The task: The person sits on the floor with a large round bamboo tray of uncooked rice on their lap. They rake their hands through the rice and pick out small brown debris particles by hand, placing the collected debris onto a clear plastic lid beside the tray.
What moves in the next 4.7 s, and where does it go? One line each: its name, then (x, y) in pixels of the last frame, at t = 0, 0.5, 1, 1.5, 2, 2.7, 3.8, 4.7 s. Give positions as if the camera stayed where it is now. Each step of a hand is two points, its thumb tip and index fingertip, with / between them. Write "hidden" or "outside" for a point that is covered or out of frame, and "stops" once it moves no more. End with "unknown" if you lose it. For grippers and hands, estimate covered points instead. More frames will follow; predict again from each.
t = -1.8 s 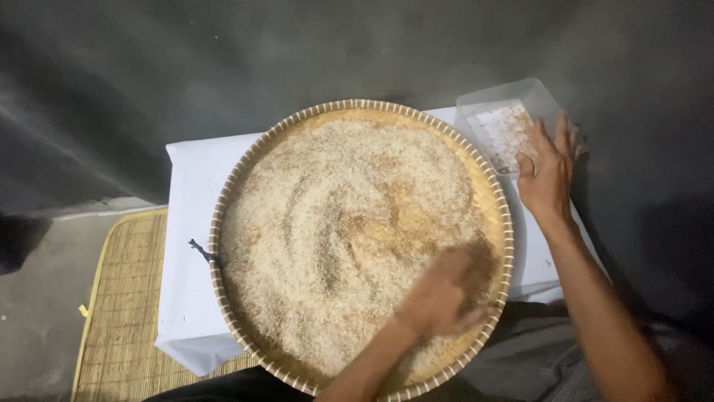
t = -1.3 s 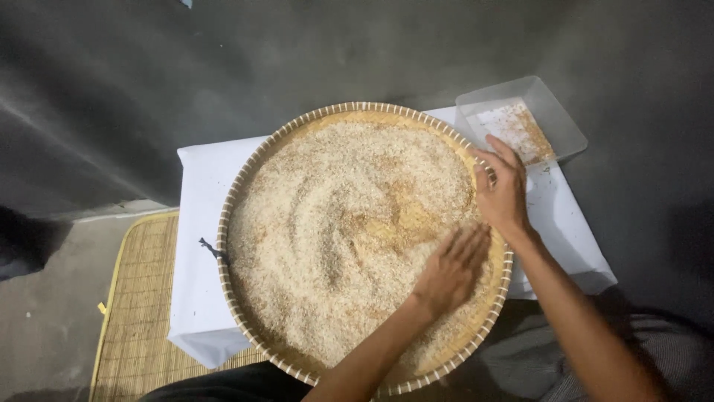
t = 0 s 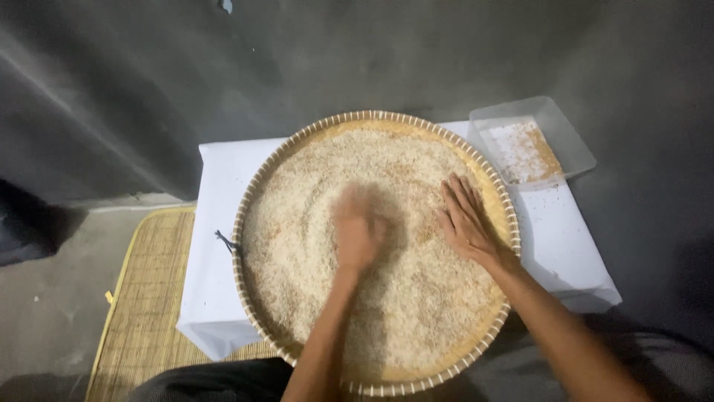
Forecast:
handful of uncooked rice: hidden (394, 227) (397, 151) (404, 86) hidden hidden hidden hidden
left hand: (383, 218)/(371, 188) (383, 214)/(390, 195) (351, 121)/(374, 98) (348, 52)/(369, 16) (351, 44)/(368, 6) (438, 215)/(433, 201) (415, 246)/(409, 214) (396, 229)/(400, 219)
right hand: (437, 209)/(442, 183) (395, 210)/(391, 195) (406, 144)/(398, 132) (427, 94)/(414, 83) (433, 85)/(415, 73) (463, 210)/(453, 203) (433, 243)/(427, 239) (444, 269)/(435, 237)

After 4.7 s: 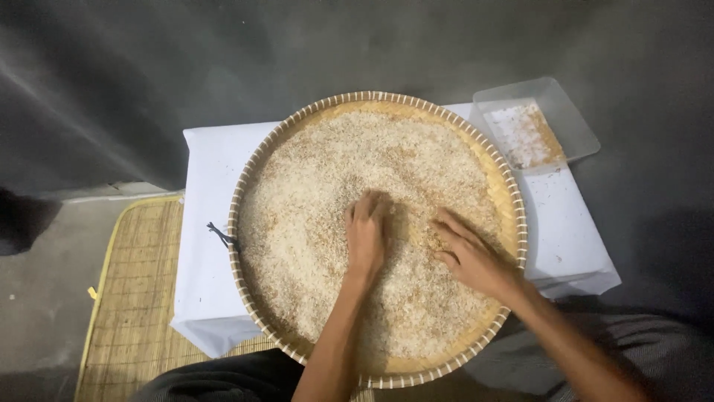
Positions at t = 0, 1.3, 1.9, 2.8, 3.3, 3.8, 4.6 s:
left hand: (390, 217)/(394, 206) (400, 225)/(403, 200) (447, 245)/(431, 196) (384, 219)/(390, 197) (398, 228)/(383, 185) (374, 233)/(366, 205) (455, 259)/(437, 205)
right hand: (441, 257)/(431, 224) (443, 234)/(432, 224) (455, 219)/(452, 214) (433, 240)/(429, 240) (527, 138)/(532, 134) (391, 216)/(386, 206) (515, 154)/(515, 150)

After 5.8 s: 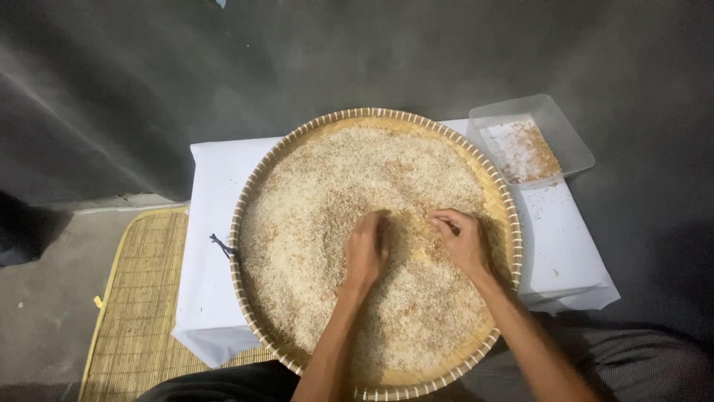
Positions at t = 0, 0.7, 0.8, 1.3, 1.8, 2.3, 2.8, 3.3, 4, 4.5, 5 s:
handful of uncooked rice: hidden hidden hidden hidden (360, 223) (403, 184) (413, 117) (417, 107) hidden hidden hidden
left hand: (390, 232)/(391, 214) (340, 212)/(338, 187) (337, 208)/(323, 190) (367, 214)/(336, 189) (347, 208)/(349, 190) (387, 175)/(385, 159) (397, 136)/(394, 122) (405, 117)/(401, 105) (409, 119)/(406, 103) (381, 217)/(386, 201) (375, 233)/(384, 218)
right hand: (434, 221)/(428, 215) (487, 194)/(484, 204) (531, 162)/(532, 160) (408, 247)/(439, 216) (363, 205)/(356, 191) (426, 162)/(414, 147) (452, 99)/(411, 65) (442, 82)/(412, 30) (435, 106)/(397, 62) (429, 249)/(419, 227) (435, 231)/(431, 222)

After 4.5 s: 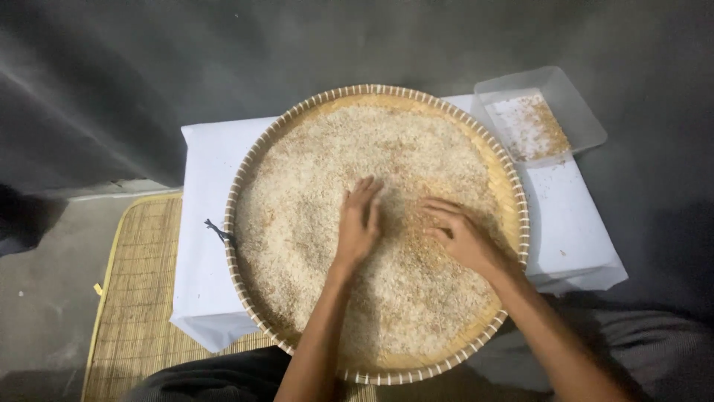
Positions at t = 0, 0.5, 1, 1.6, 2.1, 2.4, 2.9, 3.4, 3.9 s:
left hand: (379, 199)/(385, 182) (374, 216)/(383, 200) (385, 220)/(388, 214) (388, 215)/(394, 211) (389, 220)/(393, 213) (390, 223)/(395, 214) (373, 207)/(382, 195) (377, 205)/(386, 200) (382, 220)/(392, 199)
right hand: (430, 231)/(419, 208) (436, 212)/(432, 203) (458, 188)/(455, 178) (498, 163)/(498, 135) (446, 227)/(434, 224) (463, 195)/(459, 191) (465, 179)/(458, 174) (411, 225)/(404, 224) (430, 207)/(428, 202)

